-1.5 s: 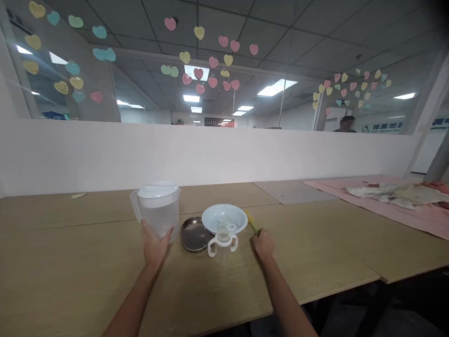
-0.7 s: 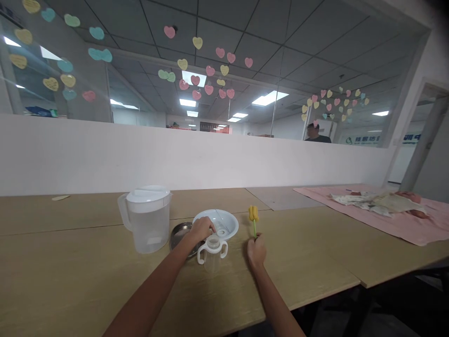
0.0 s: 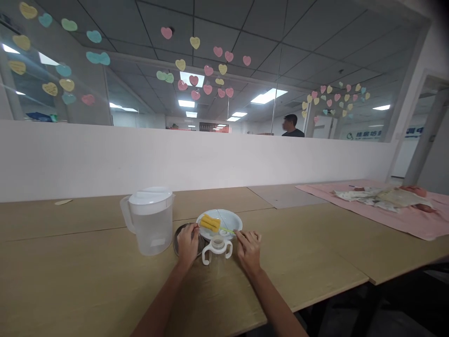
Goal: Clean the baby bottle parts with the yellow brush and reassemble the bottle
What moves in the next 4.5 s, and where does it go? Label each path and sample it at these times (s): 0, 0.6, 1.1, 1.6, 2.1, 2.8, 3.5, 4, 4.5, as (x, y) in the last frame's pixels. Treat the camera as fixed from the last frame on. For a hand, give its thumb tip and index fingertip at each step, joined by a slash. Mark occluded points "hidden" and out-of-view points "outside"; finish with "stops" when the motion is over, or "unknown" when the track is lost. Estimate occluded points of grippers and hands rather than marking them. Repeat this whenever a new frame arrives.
yellow sponge brush with green handle: (220, 228) (224, 229) (226, 226) (223, 234) (220, 232) (229, 218) (232, 214) (231, 215) (222, 225)
clear silicone nipple: (198, 226) (201, 229) (195, 222) (194, 220) (191, 219) (189, 228) hidden hidden hidden
clear bottle cap: hidden hidden hidden hidden hidden hidden hidden (212, 225) (198, 223)
left hand: (197, 229)/(200, 229) (203, 230)/(203, 229) (196, 224)/(199, 226) (197, 224)/(198, 223) (196, 223)/(196, 223) (189, 231)/(188, 230) (216, 228)/(215, 231) (218, 227)/(215, 223) (202, 229)/(197, 214)
right hand: (242, 241)/(233, 233) (244, 241)/(237, 234) (245, 239)/(239, 234) (244, 242)/(236, 238) (242, 238)/(233, 235) (245, 234)/(242, 228) (247, 232)/(244, 228) (247, 232)/(243, 228) (243, 237)/(239, 233)

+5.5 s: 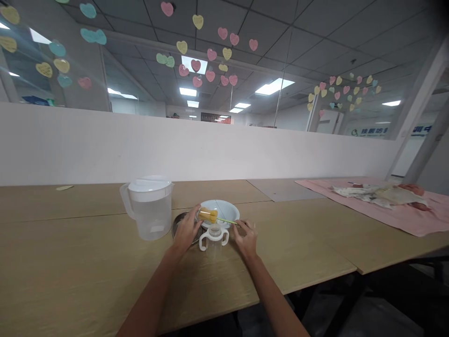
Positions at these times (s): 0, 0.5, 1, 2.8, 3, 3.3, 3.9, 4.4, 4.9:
yellow sponge brush with green handle: (218, 219) (219, 220) (220, 220) (231, 210) (232, 209) (230, 210) (227, 213) (221, 220) (225, 215)
clear bottle cap: (202, 214) (204, 216) (204, 215) (182, 222) stops
left hand: (201, 219)/(201, 206) (203, 222)/(204, 209) (205, 223)/(205, 208) (204, 216)/(206, 213) (211, 221)/(211, 216) (204, 215)/(204, 210) (201, 219)/(206, 216) (201, 218)/(202, 213) (201, 218)/(200, 213)
right hand: (234, 225)/(233, 223) (236, 224)/(234, 225) (236, 225)/(235, 226) (245, 221)/(244, 221) (245, 221)/(244, 221) (244, 221)/(243, 221) (242, 222)/(240, 223) (238, 227)/(239, 230) (240, 224)/(238, 227)

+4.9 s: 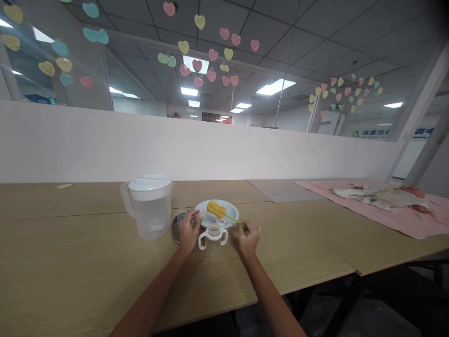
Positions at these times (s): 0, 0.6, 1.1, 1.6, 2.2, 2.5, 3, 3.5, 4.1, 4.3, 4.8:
yellow sponge brush with green handle: (224, 214) (222, 218) (226, 212) (226, 211) (227, 210) (232, 208) (227, 210) (221, 220) (222, 221) (222, 222) (223, 217)
small translucent bottle valve: (199, 215) (199, 216) (198, 214) (199, 212) (190, 219) hidden hidden hidden hidden hidden hidden
white bottle collar ring: (221, 222) (221, 222) (221, 222) (221, 222) (221, 222) (216, 217) (208, 210) (204, 212) (207, 215) (207, 216) (204, 218)
left hand: (200, 218)/(199, 213) (200, 217)/(197, 214) (199, 217)/(199, 216) (193, 217)/(196, 215) (186, 224)/(194, 215) unknown

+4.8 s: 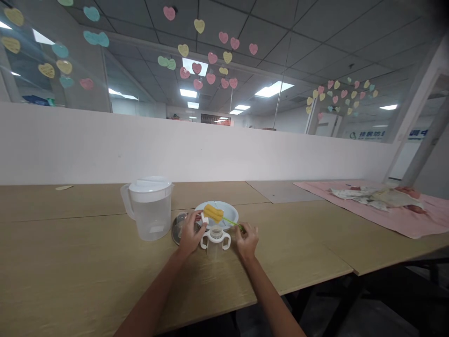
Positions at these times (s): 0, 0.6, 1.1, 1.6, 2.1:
white bottle collar ring: (204, 219) (191, 213) (184, 225) (182, 231) (185, 229)
left hand: (204, 223)/(203, 212) (193, 217)/(191, 208) (189, 226)/(187, 219) (187, 232)/(182, 225) (186, 223)/(186, 219)

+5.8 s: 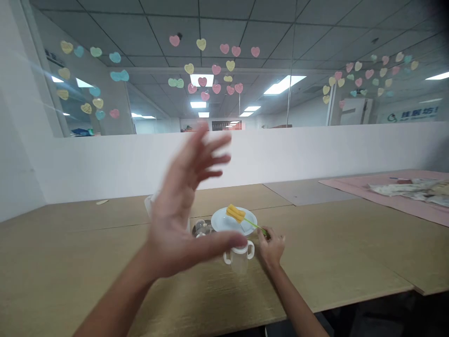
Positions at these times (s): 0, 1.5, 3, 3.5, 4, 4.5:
yellow sponge brush with green handle: (244, 219) (240, 225) (263, 226) (261, 224) (261, 224) hidden
clear baby bottle with white handles: (239, 256) (216, 223) (241, 248) stops
thin clear straw: hidden hidden (236, 219) (236, 219) (235, 219) (246, 217)
left hand: (230, 221)/(203, 153) (219, 228)/(226, 216) (242, 251)/(232, 226) (213, 230)/(214, 226) (216, 237)/(214, 240) (213, 234)/(214, 233)
right hand: (261, 230)/(261, 230) (259, 231)/(257, 230) (268, 227)/(268, 221) (244, 224)/(243, 224) (243, 222)/(241, 223) (250, 215)/(251, 217)

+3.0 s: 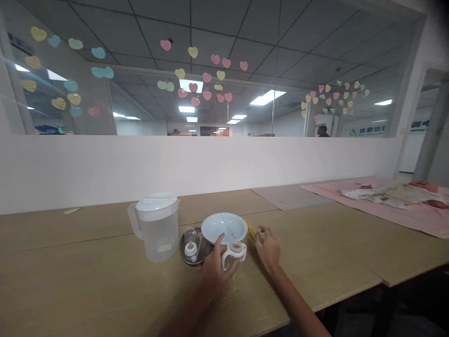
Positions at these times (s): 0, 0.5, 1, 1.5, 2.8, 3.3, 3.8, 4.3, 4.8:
thin clear straw: (229, 227) (229, 227) (226, 226) (238, 224) (229, 227) (228, 228) (231, 226) (228, 228) (226, 227)
left hand: (235, 260)/(224, 234) (204, 239)/(205, 235) (206, 247)/(204, 250) (203, 243)/(204, 243) (222, 234)/(227, 234) (221, 235)/(223, 232) (221, 235)/(224, 235) (218, 231)/(222, 229) (222, 233)/(226, 232)
right hand: (258, 233)/(258, 227) (235, 231)/(233, 232) (234, 230)/(231, 230) (241, 222)/(242, 224) (229, 230)/(228, 227) (228, 231)/(226, 229) (233, 226)/(230, 224) (228, 229)/(226, 231) (229, 226)/(228, 228)

